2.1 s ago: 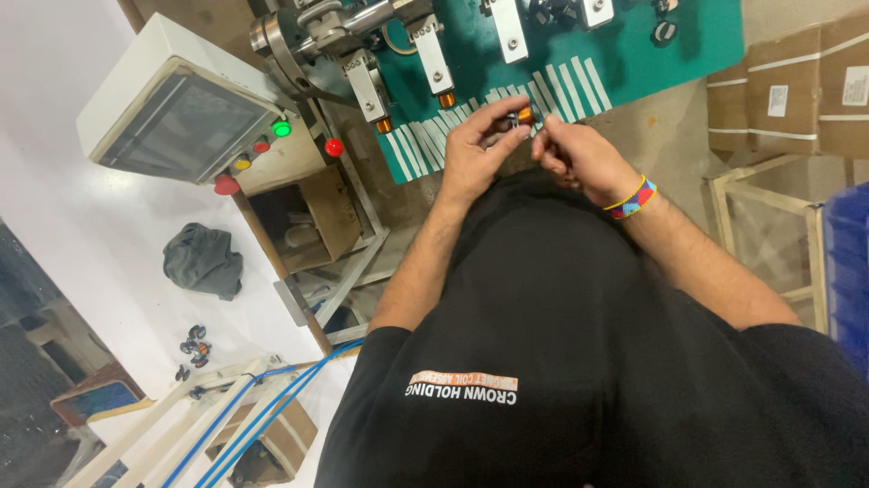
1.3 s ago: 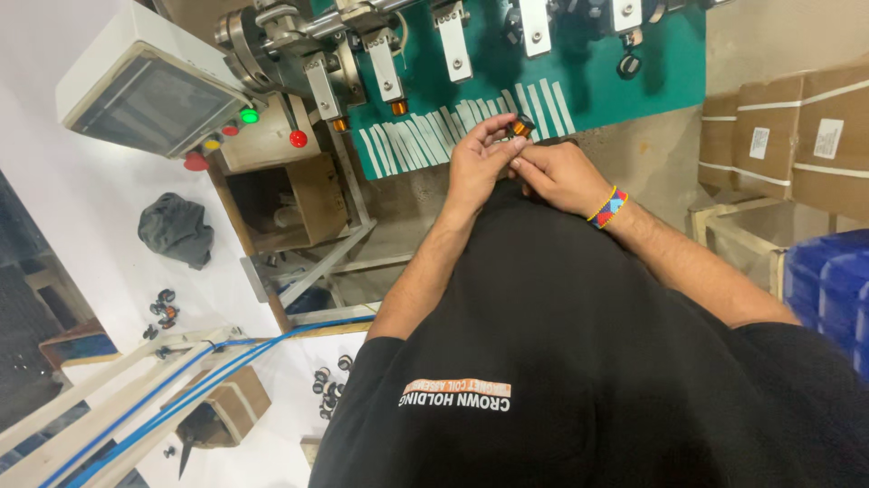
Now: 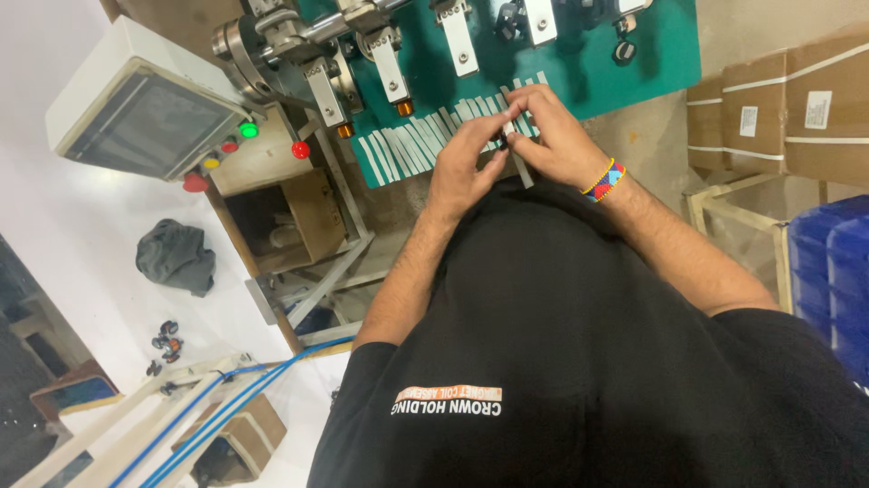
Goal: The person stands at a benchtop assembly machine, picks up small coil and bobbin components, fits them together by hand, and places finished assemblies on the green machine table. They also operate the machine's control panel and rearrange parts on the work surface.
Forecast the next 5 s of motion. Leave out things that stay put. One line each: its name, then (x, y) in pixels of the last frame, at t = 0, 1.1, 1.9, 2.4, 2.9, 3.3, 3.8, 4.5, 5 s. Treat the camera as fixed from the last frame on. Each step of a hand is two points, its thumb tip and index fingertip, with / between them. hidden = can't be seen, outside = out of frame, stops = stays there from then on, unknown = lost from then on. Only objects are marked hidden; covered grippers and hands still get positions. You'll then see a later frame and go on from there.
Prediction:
copper coil on black bobbin: (509, 131) (480, 161) (548, 150) (583, 53) stops
copper coil on black bobbin: (405, 107) (405, 107) (405, 107) (405, 107) (405, 107) (428, 145) (423, 147) (516, 119) (483, 141)
white tape strip: (519, 160) (489, 160) hidden hidden hidden hidden hidden hidden hidden
left hand: (504, 152)/(505, 117) (477, 180)/(466, 122) (532, 145)/(520, 118) (402, 74)/(386, 54) (389, 126)/(392, 128) (424, 167)/(413, 145) (434, 156)/(431, 129) (513, 135)/(505, 106) (483, 159)/(466, 137)
right hand: (513, 138)/(514, 112) (493, 154)/(492, 142) (553, 156)/(550, 143) (548, 114)/(542, 88) (432, 138)/(429, 119) (445, 138)/(451, 159) (454, 151)/(456, 181) (520, 154)/(521, 164) (541, 100)/(548, 72)

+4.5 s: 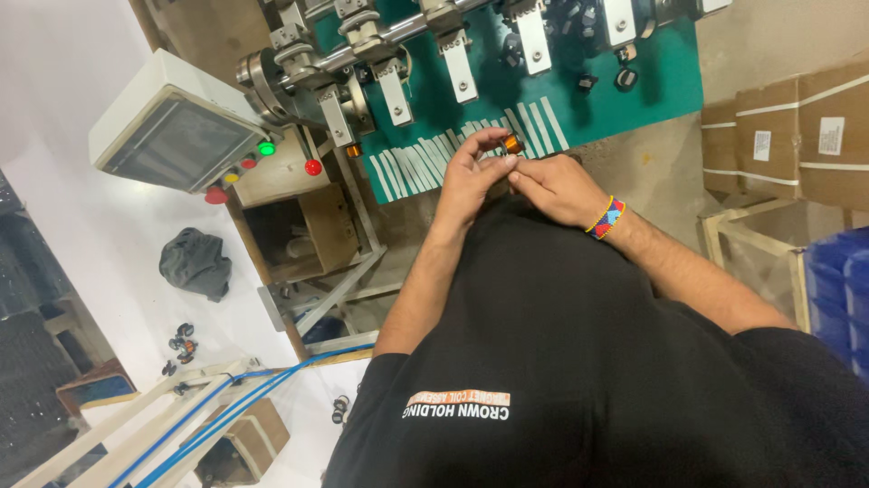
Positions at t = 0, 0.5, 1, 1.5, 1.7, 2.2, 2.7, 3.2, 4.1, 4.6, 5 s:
copper coil on black bobbin: (511, 144) (482, 164) (470, 177) (469, 185) (458, 182) (481, 166) (474, 156) (525, 160) (576, 159) (588, 94) (588, 94)
white tape strip: (554, 123) (554, 123) (546, 113) (517, 156) (505, 173) (488, 166) (485, 168) (526, 155) hidden hidden hidden
left hand: (511, 158)/(504, 131) (484, 179)/(469, 159) (475, 189)/(464, 167) (470, 199)/(465, 174) (461, 194)/(457, 168) (476, 184)/(475, 147) (468, 169)/(469, 144) (518, 162)/(527, 141) (552, 173)/(537, 160) (346, 131)/(325, 119) (316, 164)/(316, 168)
right hand: (515, 177)/(518, 185) (543, 124)/(551, 98) (540, 121)/(542, 117) (541, 104)/(543, 99) (507, 184)/(507, 174) (490, 172)/(493, 149) (501, 191)/(505, 186) (546, 145)/(551, 129) (582, 171)/(576, 151) (550, 138)/(560, 103) (461, 181)/(460, 164)

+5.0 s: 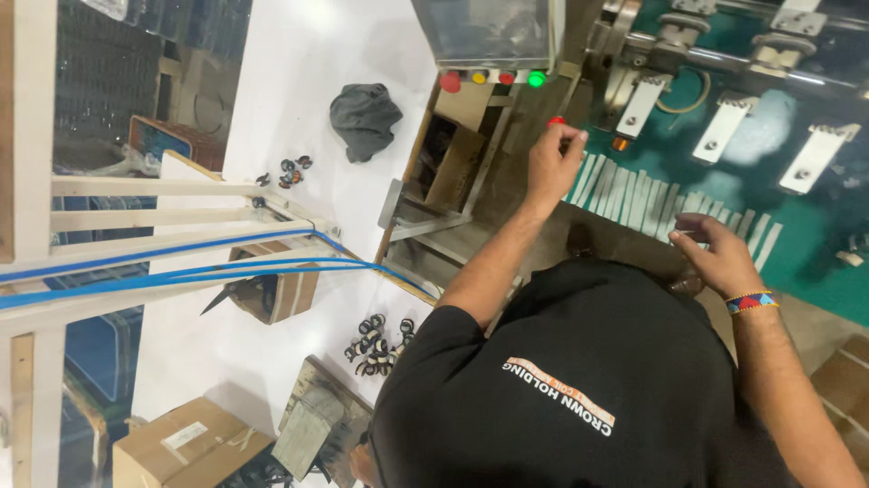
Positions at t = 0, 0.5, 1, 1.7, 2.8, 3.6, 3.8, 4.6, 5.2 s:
copper coil on black bobbin: (621, 144) (615, 158) (705, 236) (846, 292) (714, 243) (768, 245) (763, 231) outside outside
white tape strip: (767, 247) (767, 247) (767, 247) (767, 247) (763, 232) (724, 270) (730, 244) (822, 272) hidden
left hand: (591, 124)/(583, 127) (595, 179)/(594, 174) (686, 250)/(718, 223) (791, 290)/(805, 269) (687, 255)/(694, 226) (730, 246)/(766, 234) (728, 234)/(751, 219) (799, 283)/outside (840, 306)/(849, 253)
right hand: (674, 235)/(680, 218) (628, 138)/(616, 153) (726, 211)/(720, 249) (862, 300)/(849, 301) (766, 227)/(769, 232) (742, 259)/(765, 248) (734, 271)/(732, 271) (851, 279)/(859, 263) outside

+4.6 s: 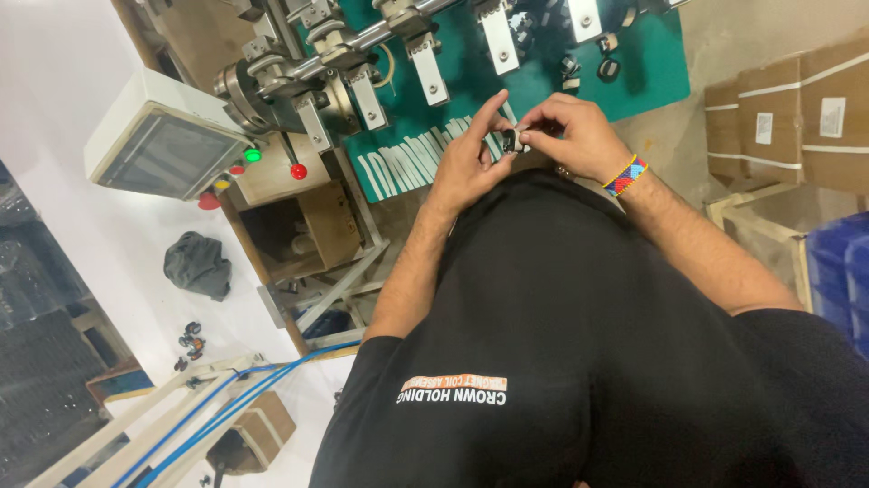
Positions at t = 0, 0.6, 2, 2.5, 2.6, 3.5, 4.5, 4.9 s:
copper coil on black bobbin: (513, 140) (553, 138) hidden hidden hidden hidden hidden (589, 78)
handful of black bobbins: hidden hidden hidden hidden hidden hidden (507, 134) (565, 151)
left hand: (509, 162)/(500, 94) (559, 148)/(533, 107) (511, 53)/(516, 27) (509, 55)/(514, 17) (503, 54)/(504, 14) (491, 56)/(497, 34) (499, 92)/(529, 104) (576, 109)/(591, 123)
right hand: (526, 136)/(523, 120) (578, 156)/(569, 128) (611, 205)/(614, 208) (623, 219)/(629, 215) (618, 216)/(624, 215) (608, 209)/(611, 211) (540, 111)/(539, 91) (617, 118)/(606, 71)

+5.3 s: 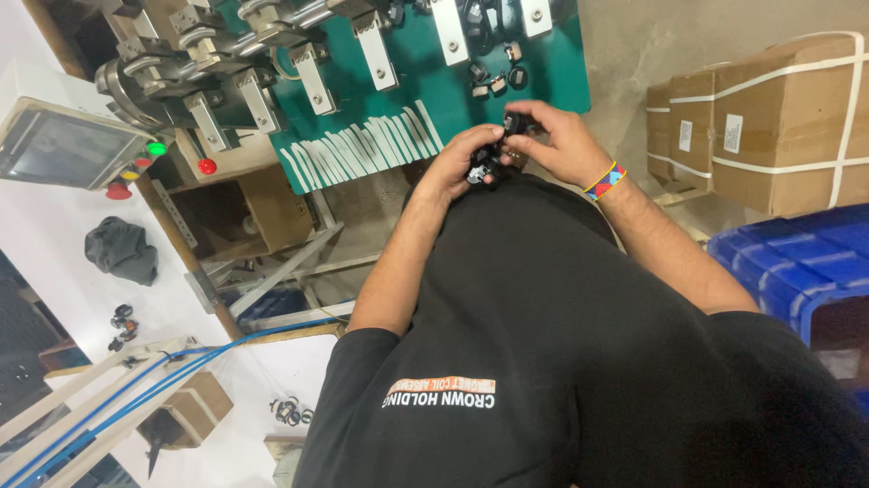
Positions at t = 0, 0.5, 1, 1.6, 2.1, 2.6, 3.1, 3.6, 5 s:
handful of black bobbins: (483, 164) (467, 163) (453, 161) (436, 167) (425, 177) (410, 163) (407, 174) (393, 175) (346, 189)
empty black bobbin: (516, 122) (512, 106) (545, 44) stops
empty black bobbin: hidden hidden hidden (438, 138) (426, 143) (464, 75) stops
left hand: (496, 127)/(509, 133) (470, 124)/(485, 138) (462, 129)/(472, 124) (422, 120)/(456, 118) (425, 131)/(450, 147) (407, 138)/(415, 121) (415, 140)/(416, 137) (386, 139)/(395, 135) (344, 171)/(349, 156)
right hand: (512, 142)/(510, 111) (513, 124)/(520, 106) (539, 49)/(551, 45) (451, 148)/(453, 117) (446, 154)/(443, 133) (481, 77)/(481, 72) (422, 161)/(413, 134) (423, 115)/(424, 103) (363, 115)/(369, 115)

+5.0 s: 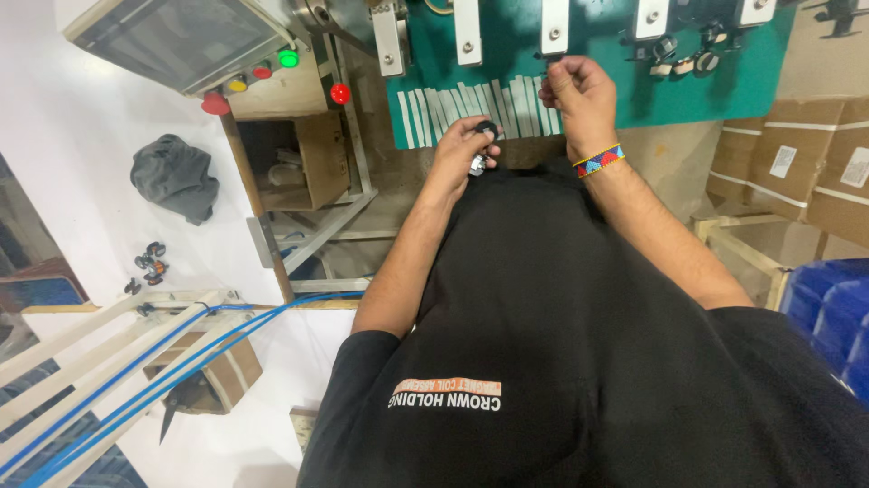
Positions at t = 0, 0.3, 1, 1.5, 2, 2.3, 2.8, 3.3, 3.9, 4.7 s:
handful of black bobbins: (481, 149) (473, 167) (439, 143) (437, 126) (417, 126) hidden hidden hidden hidden hidden
empty black bobbin: hidden (509, 124) (474, 78) stops
empty black bobbin: hidden hidden hidden hidden (424, 113) (402, 80) stops
left hand: (491, 127)/(490, 112) (494, 118)/(501, 103) (449, 146)/(444, 122) (447, 137)/(446, 112) (431, 129)/(424, 100) (424, 144)/(418, 126) (415, 190)/(411, 187) (417, 177)/(415, 182) (470, 200)/(465, 204) (499, 230)/(489, 231)
right hand: (556, 64)/(555, 67) (510, 132)/(502, 118) (482, 88)/(486, 72) (483, 87)/(486, 78) (437, 126)/(437, 118) (418, 92)/(422, 90) (487, 112)/(505, 77) unknown

